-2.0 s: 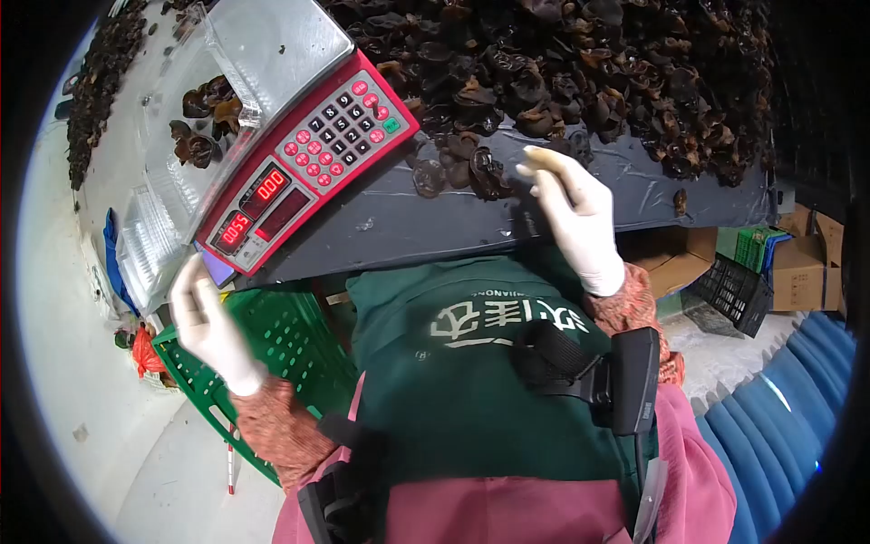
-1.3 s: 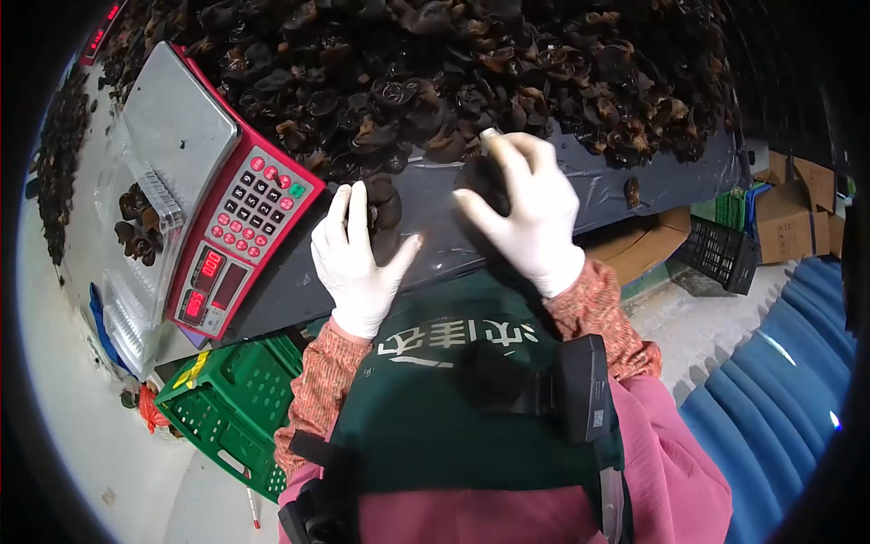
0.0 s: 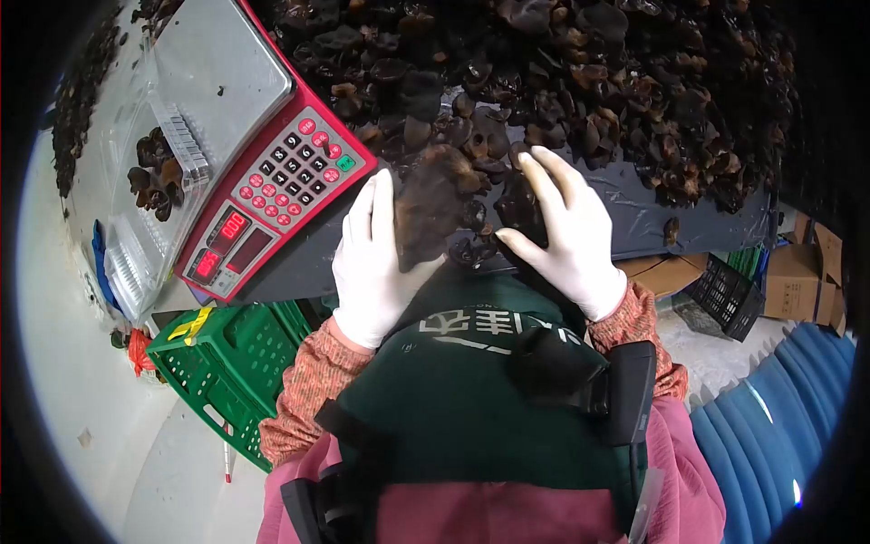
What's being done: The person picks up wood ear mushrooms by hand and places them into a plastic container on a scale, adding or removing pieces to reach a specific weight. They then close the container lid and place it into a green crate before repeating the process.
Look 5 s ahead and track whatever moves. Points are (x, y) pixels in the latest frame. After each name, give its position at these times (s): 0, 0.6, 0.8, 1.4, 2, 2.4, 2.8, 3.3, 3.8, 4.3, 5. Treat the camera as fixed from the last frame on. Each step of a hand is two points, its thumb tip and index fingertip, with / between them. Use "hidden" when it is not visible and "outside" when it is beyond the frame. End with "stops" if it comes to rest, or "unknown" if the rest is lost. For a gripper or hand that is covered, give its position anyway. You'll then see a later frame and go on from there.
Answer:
handful of wood ear mushrooms: (442, 204) (440, 192) (259, 179) (153, 185) hidden hidden hidden hidden hidden hidden hidden
handful of wood ear mushrooms: hidden hidden hidden hidden (445, 226) (445, 226) (445, 226) (464, 214) (467, 188) (346, 132) (188, 149)
left hand: (431, 253)/(384, 169) (432, 233)/(406, 157) (254, 253)/(174, 175) (127, 253)/(106, 229) (222, 284)/(211, 254) (437, 265)/(398, 182) (457, 272)/(438, 182) (443, 248)/(426, 175) (457, 218)/(450, 156) (326, 205)/(247, 130) (124, 270)/(96, 253)
right hand: (512, 235)/(522, 158) (449, 215)/(435, 165) (247, 228)/(194, 173) (482, 66)/(463, 45) (521, 221)/(506, 192) (487, 186)/(488, 133) (510, 277)/(509, 185) (527, 220)/(521, 168) (495, 190)/(470, 145) (317, 174)/(263, 113) (207, 74)/(194, 37)

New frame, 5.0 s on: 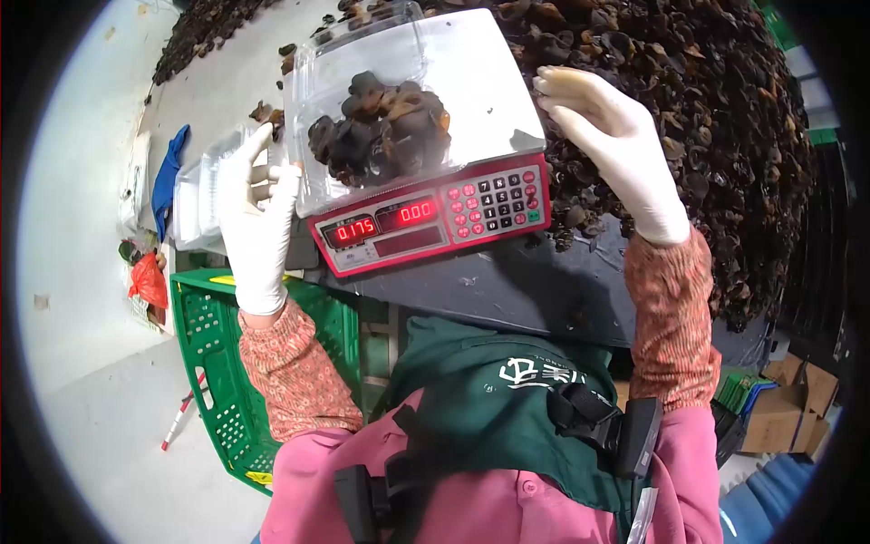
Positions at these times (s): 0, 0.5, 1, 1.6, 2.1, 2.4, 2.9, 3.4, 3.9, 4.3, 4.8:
small clump of wood ear mushrooms: hidden hidden (567, 205) (601, 192) (318, 154) (331, 154) hidden hidden hidden hidden hidden
brown wood ear mushroom piece: hidden hidden hidden hidden hidden hidden (451, 130) (431, 117) (422, 111) (440, 107) (415, 123)
left hand: (293, 171)/(268, 131) (276, 190)/(272, 173) (317, 193)/(317, 177) (301, 217)/(307, 198) (287, 232)/(293, 207) (276, 236)/(283, 210) (266, 235)/(280, 218) (271, 226)/(282, 209) (265, 226)/(274, 208) (267, 225)/(274, 207) (337, 201)/(331, 174)
right hand: (561, 112)/(547, 76) (635, 239)/(634, 217) (560, 224)/(566, 200) (628, 192)/(612, 181) (348, 161)/(337, 139) (375, 71)/(358, 49) (555, 45)/(531, 40) (403, 116)/(404, 110) (421, 90)/(423, 85) (437, 82)/(433, 87) (410, 142)/(407, 134)

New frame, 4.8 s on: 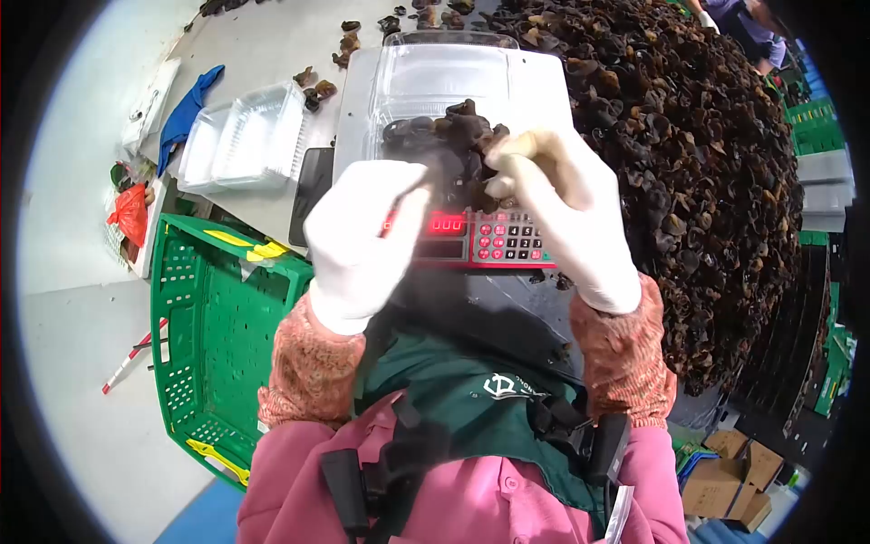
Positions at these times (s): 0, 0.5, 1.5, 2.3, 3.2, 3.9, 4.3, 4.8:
clear plastic clamshell container: (446, 129) (446, 129) (457, 113) (431, 176) (214, 328) (199, 354) stops
white paper scrap: hidden hidden hidden (236, 270) (236, 270) (213, 257) (170, 327) (171, 313)
left hand: (405, 194)/(412, 167) (349, 192)/(351, 160) (368, 207)/(382, 226) (398, 206)/(408, 228) (221, 336)/(224, 332) (207, 259)/(208, 255) (159, 326)/(159, 324) (160, 326)/(156, 317)
right hand: (507, 167)/(502, 159) (534, 326)/(534, 317) (552, 68)/(525, 60) (546, 205)/(545, 200) (392, 292)/(380, 277) (477, 275)/(467, 266) (511, 272)/(498, 260) (519, 277)/(505, 268)

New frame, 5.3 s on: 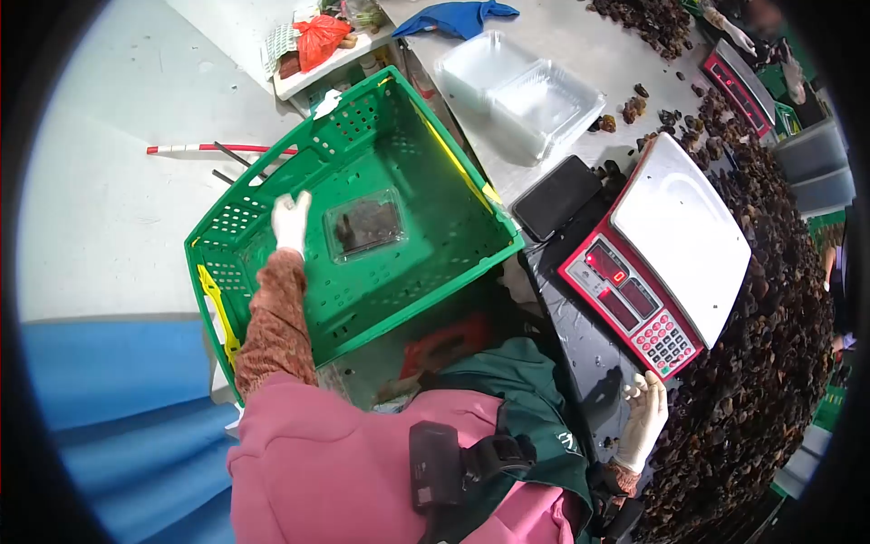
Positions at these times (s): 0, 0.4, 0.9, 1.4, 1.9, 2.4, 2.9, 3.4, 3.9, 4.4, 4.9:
clear plastic clamshell container: (364, 226) (391, 191) (392, 161) hidden hidden hidden hidden hidden hidden hidden hidden
clear plastic clamshell container: (521, 92) (521, 92) (521, 92) (521, 92) (538, 97) (686, 225) stops
small brown mushroom scrap: hidden hidden hidden hidden (623, 515) (623, 515) (623, 515) (623, 515) (623, 515) (623, 515) (608, 534)
left hand: (307, 194)/(291, 196) (357, 197)/(355, 207) (348, 148)/(340, 150) (530, 106)/(526, 100) (540, 109)/(541, 76) (651, 260)/(664, 251) (617, 418)/(653, 394) (614, 421)/(653, 397) (618, 414)/(638, 414) stops
right hand: (657, 386)/(649, 372) (654, 377)/(645, 366) (653, 379)/(642, 369) (652, 391)/(644, 379) (649, 432)/(647, 419) (725, 378)/(732, 371) (657, 400)/(672, 389) (656, 469)/(676, 466) (608, 445)/(624, 435) (593, 512)/(604, 508) (605, 535)/(613, 532)

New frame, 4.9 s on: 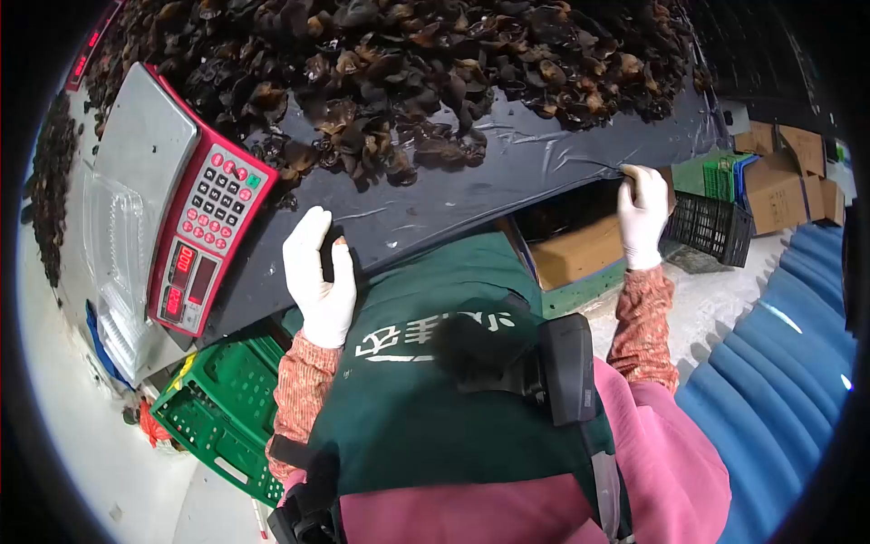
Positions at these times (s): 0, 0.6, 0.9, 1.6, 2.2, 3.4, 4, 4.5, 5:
handful of wood ear mushrooms: hidden hidden (383, 161) (376, 158) (364, 188) (329, 257) (316, 243) (317, 234) (329, 224)
dark wood ear mushroom piece: hidden hidden hidden hidden hidden (408, 159) (408, 159) (504, 170) hidden
left hand: (336, 242)/(326, 215) (338, 234)/(335, 212) (344, 235)/(340, 209) (392, 188)/(386, 165) (336, 203)/(365, 186) (315, 229)/(318, 215) (333, 227)/(296, 180) (328, 223)/(310, 191) (341, 213)/(322, 169)
right hand: (630, 180)/(628, 169) (543, 216)/(540, 214) (519, 216)/(518, 215) (487, 202)/(482, 196) (434, 154)/(436, 125) (368, 230)/(331, 214) (362, 222)/(339, 193) (518, 179)/(502, 163) (513, 170)/(517, 130)

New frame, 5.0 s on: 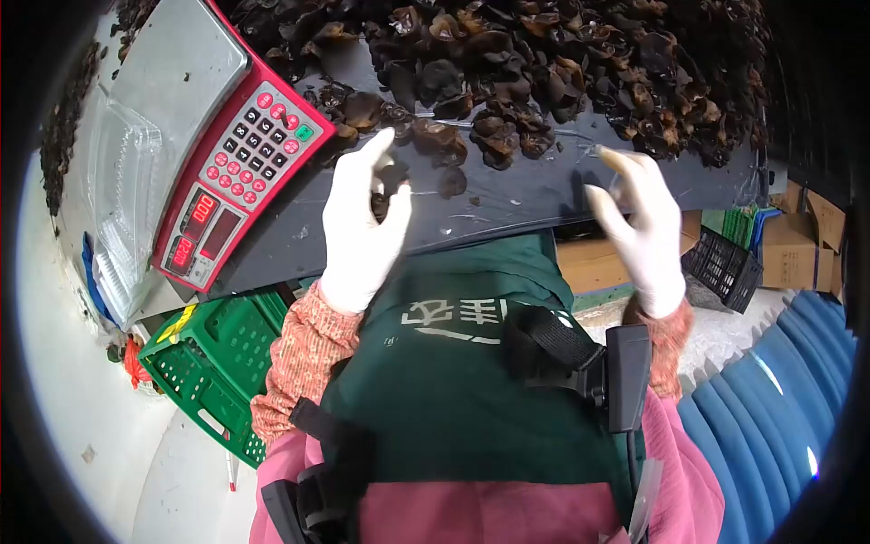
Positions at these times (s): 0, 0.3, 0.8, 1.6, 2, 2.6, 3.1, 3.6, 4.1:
handful of wood ear mushrooms: (383, 197) (408, 163) (90, 240) (115, 209) stops
handful of wood ear mushrooms: hidden hidden (472, 150) (472, 150) (472, 150) (498, 156) (372, 204) (358, 225) (352, 250)
left hand: (402, 189)/(393, 136) (413, 169)/(420, 137) (117, 214)/(90, 210) (267, 206)/(260, 179) (444, 173)/(441, 136) (412, 174)/(423, 150) (332, 172)/(378, 163) (321, 199)/(360, 184) (301, 209)/(349, 198)
right hand: (595, 191)/(609, 151) (511, 152)/(513, 131) (593, 168)/(596, 153) (579, 187)/(585, 171) (562, 194)/(579, 156) (514, 165)/(515, 145) (415, 101)/(422, 47) (461, 120)/(459, 103) (429, 114)/(420, 88)

